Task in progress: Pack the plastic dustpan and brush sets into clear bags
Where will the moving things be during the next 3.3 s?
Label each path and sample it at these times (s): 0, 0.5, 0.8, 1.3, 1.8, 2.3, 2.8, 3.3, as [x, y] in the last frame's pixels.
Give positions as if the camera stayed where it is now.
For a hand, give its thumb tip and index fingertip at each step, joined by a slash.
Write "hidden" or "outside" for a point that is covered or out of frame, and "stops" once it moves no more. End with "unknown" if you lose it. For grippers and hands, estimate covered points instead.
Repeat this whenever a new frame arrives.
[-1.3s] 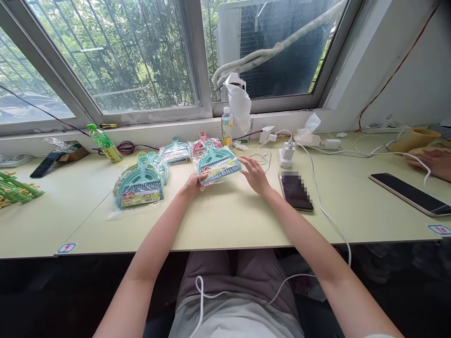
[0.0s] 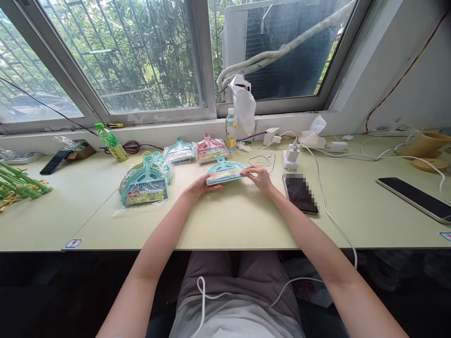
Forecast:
bagged teal dustpan and brush set: [225, 172] [225, 167] [230, 169] [232, 163] [214, 157] [208, 146] stops
right hand: [242, 171]/[240, 174] [242, 172]/[241, 164] [245, 174]/[244, 167] [247, 170]/[247, 167] [228, 162]/[229, 159] [222, 150]/[219, 143] [225, 156]/[222, 148] [215, 163]/[209, 158]

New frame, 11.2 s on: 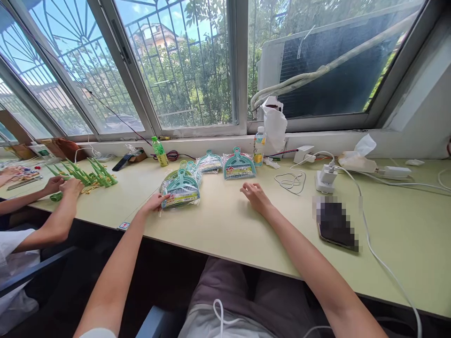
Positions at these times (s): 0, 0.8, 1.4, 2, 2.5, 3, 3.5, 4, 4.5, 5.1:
teal plastic dustpan: [180, 187] [238, 174] [236, 167] [246, 175] [239, 183] [243, 180] [254, 178] [241, 179] [241, 185] [256, 199]
small teal hand brush: [180, 183] [238, 171] [233, 164] [244, 171] [236, 180] [240, 178] [251, 175] [238, 176] [239, 182] [247, 198]
colorful paper label strip: [180, 198] [240, 178] [242, 176] [250, 182] [246, 183] [252, 180] [260, 178] [256, 177] [329, 176] [380, 231]
clear plastic bag: [179, 191] [238, 176] [234, 168] [245, 174] [233, 178] [221, 167] [174, 173] [180, 178] stops
left hand: [175, 194]/[169, 200] [234, 178]/[233, 176] [233, 179]/[226, 175] [243, 189]/[242, 181] [223, 174]/[223, 177] [216, 173]/[214, 176] [183, 176]/[176, 167] [236, 179]/[236, 179] [229, 176]/[231, 180] [242, 183]/[243, 192]
right hand: [253, 194]/[243, 192] [273, 175]/[270, 173] [253, 180]/[254, 181] [254, 181]/[257, 182] [248, 182]/[252, 179] [254, 179]/[256, 176] [264, 179]/[266, 176] [257, 182]/[256, 180] [331, 175]/[313, 165] [249, 182]/[252, 181]

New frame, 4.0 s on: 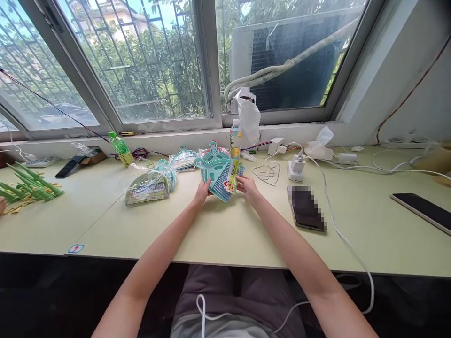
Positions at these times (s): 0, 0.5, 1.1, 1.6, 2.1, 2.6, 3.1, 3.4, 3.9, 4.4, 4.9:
teal plastic dustpan: [219, 177] [220, 183] [236, 196] [235, 195] [217, 188] [219, 198] [236, 206] [241, 202] stops
small teal hand brush: [216, 173] [217, 179] [227, 196] [226, 193] [236, 177] [256, 195] [260, 184] [260, 173] [240, 203] stops
colorful paper label strip: [234, 173] [300, 166] [343, 213] stops
left hand: [214, 177]/[214, 176] [206, 174]/[209, 178] [221, 181]/[222, 189] [218, 179]/[224, 181] [211, 176]/[212, 183] [206, 182]/[205, 189] [218, 194]/[212, 200] [221, 194]/[217, 202] [220, 191]/[221, 182] [216, 190]/[224, 187] [216, 191]/[223, 188]
right hand: [236, 177]/[235, 175] [302, 166]/[286, 157] [227, 179]/[231, 178] [225, 181]/[230, 183] [232, 165]/[230, 170] [252, 186]/[258, 183] [256, 178]/[260, 176] [254, 166]/[256, 164] [234, 195]/[237, 193] [230, 194]/[232, 192] [230, 195]/[231, 193]

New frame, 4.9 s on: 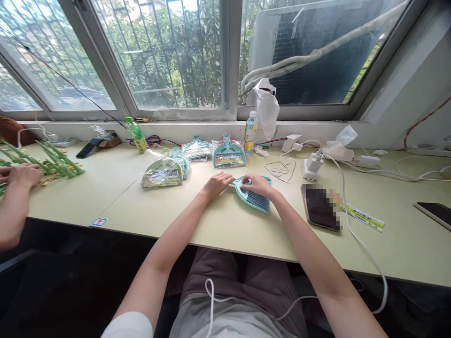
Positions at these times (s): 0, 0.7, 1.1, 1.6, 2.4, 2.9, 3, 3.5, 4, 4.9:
teal plastic dustpan: [252, 193] [251, 190] [255, 189] [242, 184] [244, 180] [244, 179] [243, 179] [236, 170] [241, 177] [244, 179]
small teal hand brush: [251, 192] [247, 190] [251, 187] [240, 180] [242, 177] [242, 176] [241, 175] [234, 168] [238, 173] [241, 175]
colorful paper label strip: [361, 216] [361, 216] [361, 216] [361, 216] [363, 214] [416, 181] [377, 164] [246, 182] [254, 180] [254, 180]
clear plastic bag: [163, 168] [160, 168] [205, 159] [205, 174] stops
left hand: [227, 182]/[234, 180] [173, 167]/[175, 165] [205, 172]/[208, 176] [235, 169]/[240, 168] [240, 182]/[239, 170] [240, 187]/[237, 171] [239, 187]/[236, 170] [238, 185]/[232, 168] [236, 181]/[234, 169] [238, 180]/[238, 173]
right hand: [241, 187]/[243, 185] [241, 183]/[243, 183] [247, 178]/[250, 179] [241, 168]/[241, 168] [375, 224]/[385, 221] [435, 173]/[440, 177] [394, 158]/[402, 158] [248, 172]/[251, 170] [260, 170]/[263, 170] [261, 171]/[263, 170]

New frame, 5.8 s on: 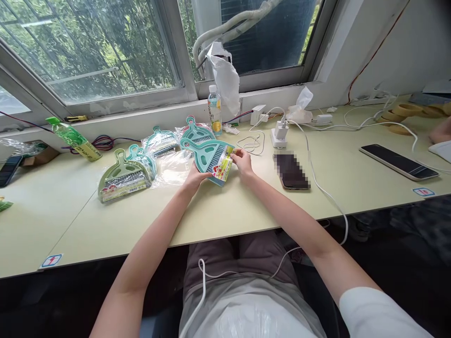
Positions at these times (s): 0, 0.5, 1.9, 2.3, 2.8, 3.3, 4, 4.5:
teal plastic dustpan: [214, 160] [215, 159] [208, 154] [209, 153] [210, 151] [219, 156] [207, 165] [213, 151]
small teal hand brush: [210, 157] [212, 156] [203, 151] [205, 150] [206, 148] [214, 154] [203, 164] [208, 148]
colorful paper label strip: [225, 163] [226, 163] [219, 159] [220, 159] [222, 156] [226, 158] [216, 164] [222, 155]
clear plastic bag: [174, 168] [174, 168] [174, 168] [174, 168] [174, 168] [175, 174] [179, 160] hidden
left hand: [215, 174]/[205, 153] [220, 174]/[211, 154] [212, 167]/[202, 150] [213, 167]/[205, 152] [208, 161]/[207, 152] [189, 168]/[183, 168] [194, 162]/[195, 166] unknown
right hand: [230, 154]/[232, 152] [231, 152]/[235, 146] [219, 158]/[217, 157] [219, 156]/[219, 158] [220, 154]/[221, 156] [229, 157]/[228, 157] [215, 162]/[216, 161] [222, 153]/[222, 153]

